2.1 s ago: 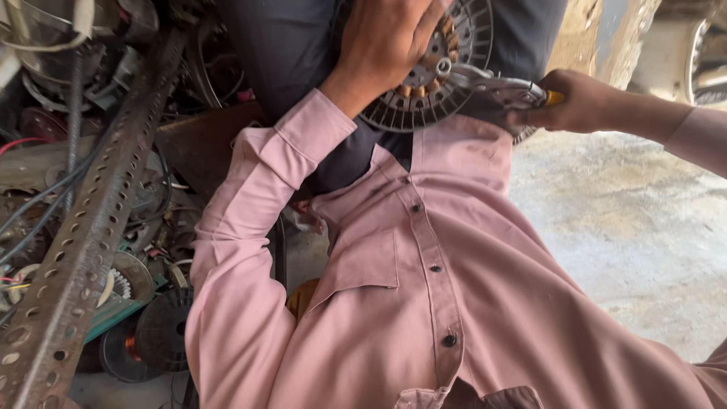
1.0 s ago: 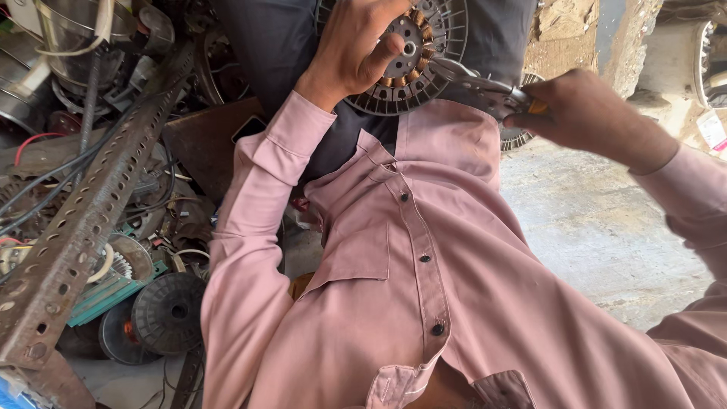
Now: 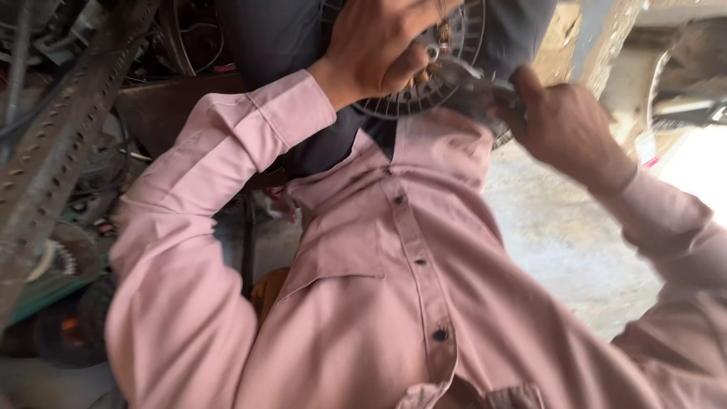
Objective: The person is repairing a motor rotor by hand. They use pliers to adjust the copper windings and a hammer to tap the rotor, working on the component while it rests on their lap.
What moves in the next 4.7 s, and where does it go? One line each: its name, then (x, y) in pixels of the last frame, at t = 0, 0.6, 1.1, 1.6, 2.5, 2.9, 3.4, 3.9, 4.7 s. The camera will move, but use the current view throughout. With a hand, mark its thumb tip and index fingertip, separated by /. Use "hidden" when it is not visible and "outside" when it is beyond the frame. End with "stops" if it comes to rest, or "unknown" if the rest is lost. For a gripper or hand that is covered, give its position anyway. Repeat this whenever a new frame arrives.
motor rotor with copper windings: (422, 38) (425, 35) (433, 29) (428, 42) (427, 64) (426, 62) (428, 62) (429, 51) (424, 62)
metal pliers with yellow and red handles: (491, 91) (505, 95) (482, 115) (513, 103) (507, 94) (507, 108) (493, 108) (511, 106) (507, 97)
right hand: (493, 103)/(520, 87) (526, 135)/(511, 120) (482, 130)/(507, 119) (521, 133)/(545, 123) (510, 116)/(536, 74) (527, 140)/(524, 126) (492, 122)/(510, 113) (514, 137)/(538, 129) (528, 124)/(542, 121)

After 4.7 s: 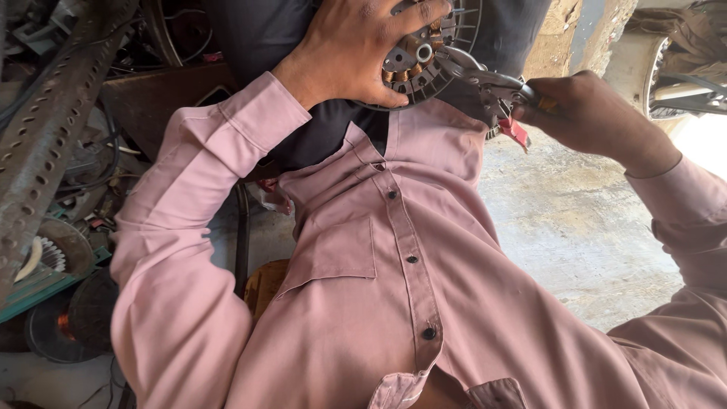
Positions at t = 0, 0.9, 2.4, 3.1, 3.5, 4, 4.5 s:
metal pliers with yellow and red handles: (498, 84) (499, 85) (483, 107) (488, 114) (489, 102) (484, 82) (487, 92)
left hand: (404, 92)/(445, 0) (403, 85)/(434, 2) (420, 94)/(470, 11) (420, 108)/outside (399, 105)/outside (400, 88)/outside (403, 87)/(457, 3)
right hand: (518, 114)/(533, 111) (517, 109)/(535, 110) (486, 138)/(504, 138) (491, 143)/(509, 131) (500, 137)/(510, 129) (494, 113)/(515, 106) (493, 104)/(521, 72)

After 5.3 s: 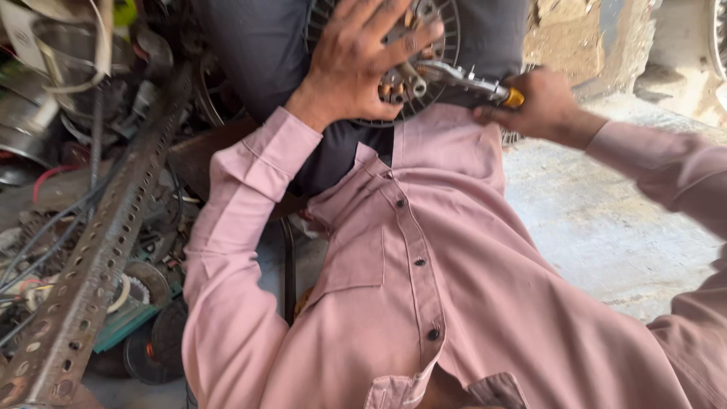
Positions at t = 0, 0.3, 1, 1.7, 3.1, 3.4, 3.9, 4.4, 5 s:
motor rotor with copper windings: (402, 64) (386, 60) (396, 57) (396, 63) (391, 58) (396, 60) (390, 55) (385, 54) (392, 53)
metal pliers with yellow and red handles: (479, 85) (475, 80) (483, 97) (472, 96) (470, 86) (468, 92) (485, 93) (470, 79) (473, 69)
left hand: (398, 94)/(433, 28) (396, 105)/(422, 30) (394, 103)/(438, 49) (392, 97)/(435, 46) (389, 99)/(433, 52) (390, 101)/(433, 42) (421, 108)/(404, 3) (394, 103)/(411, 7) (394, 97)/(418, 11)
right hand: (478, 116)/(508, 106) (493, 114)/(514, 110) (502, 132)/(511, 117) (481, 119)/(492, 112) (494, 118)/(493, 111) (483, 109)/(500, 102) (495, 129)/(516, 118) (492, 105)/(510, 100) (477, 100)/(496, 74)

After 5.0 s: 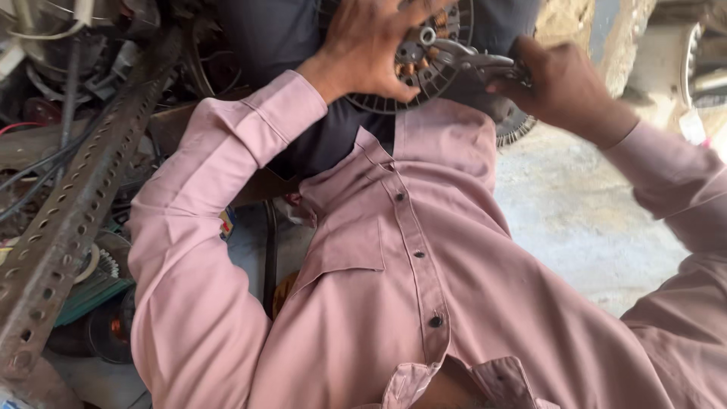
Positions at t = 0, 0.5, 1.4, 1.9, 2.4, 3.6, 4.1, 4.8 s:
motor rotor with copper windings: (416, 41) (414, 58) (414, 45) (404, 48) (406, 52) (411, 46) (403, 46) (404, 56)
metal pliers with yellow and red handles: (491, 66) (488, 93) (500, 89) (477, 80) (497, 77) (494, 99) (492, 71) (478, 74)
left hand: (412, 87)/outside (427, 99)/(465, 18) (412, 116)/(441, 0) (410, 87)/outside (407, 92)/outside (411, 119)/outside (403, 104)/(432, 9) (405, 90)/(420, 28)
right hand: (492, 97)/(513, 73) (502, 132)/(500, 110) (509, 121)/(527, 109) (480, 100)/(503, 83) (516, 109)/(512, 74) (506, 128)/(530, 120) (504, 102)/(522, 92) (471, 98)/(493, 65)

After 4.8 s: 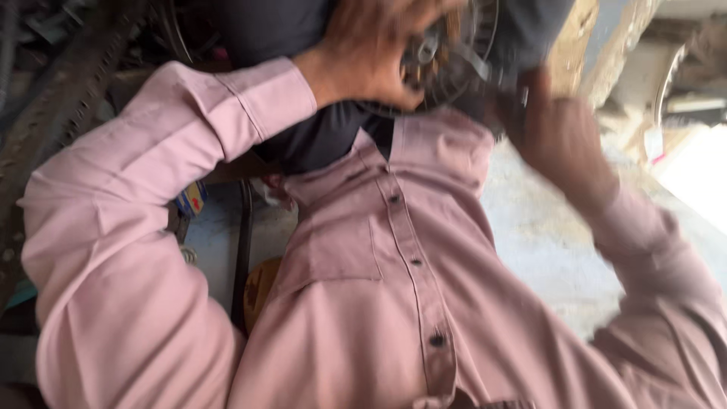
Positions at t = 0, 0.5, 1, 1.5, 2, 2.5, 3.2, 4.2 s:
metal pliers with yellow and red handles: (498, 82) (491, 98) (480, 109) (490, 112) (492, 105) (495, 112) (490, 98) (487, 111)
left hand: (415, 84)/(449, 21) (412, 91)/(459, 16) (412, 94)/(471, 27) (438, 106)/outside (425, 122)/(466, 9) (419, 102)/(450, 14) (420, 99)/(451, 16) (444, 110)/outside
right hand: (486, 106)/(515, 75) (514, 133)/(508, 119) (477, 131)/(499, 125) (494, 145)/(507, 129) (498, 136)/(512, 125) (504, 144)/(520, 137) (490, 119)/(511, 102) (489, 139)/(506, 129)

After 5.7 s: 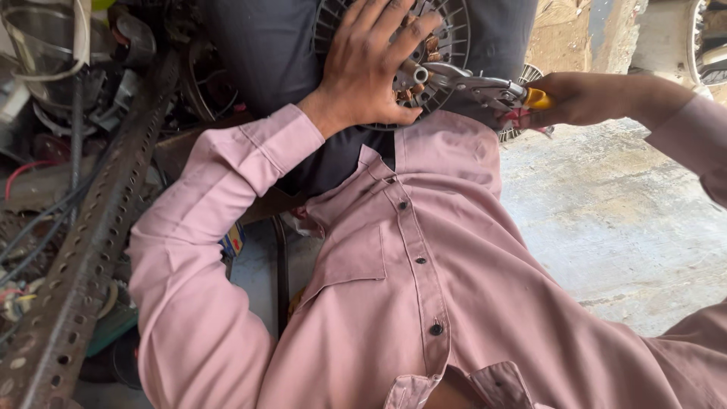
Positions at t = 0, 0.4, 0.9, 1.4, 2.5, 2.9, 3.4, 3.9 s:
motor rotor with copper windings: (408, 64) (421, 59) (411, 67) (418, 52) (412, 59) (405, 60) (420, 64) (415, 60)
metal pliers with yellow and red handles: (495, 91) (501, 85) (495, 87) (500, 87) (495, 85) (490, 91) (484, 101) (490, 106)
left hand: (419, 99)/(437, 17) (427, 94)/(452, 12) (423, 99)/(442, 22) (429, 86)/(456, 35) (427, 99)/(461, 34) (431, 98)/(456, 47) (430, 97)/(453, 33) (440, 100)/(437, 8)
right hand: (523, 128)/(517, 120) (493, 123)/(519, 114) (509, 115)/(524, 105) (509, 124)/(510, 103) (501, 118)/(518, 109) (503, 124)/(494, 96) (485, 119)/(510, 102) (498, 137)/(525, 129)

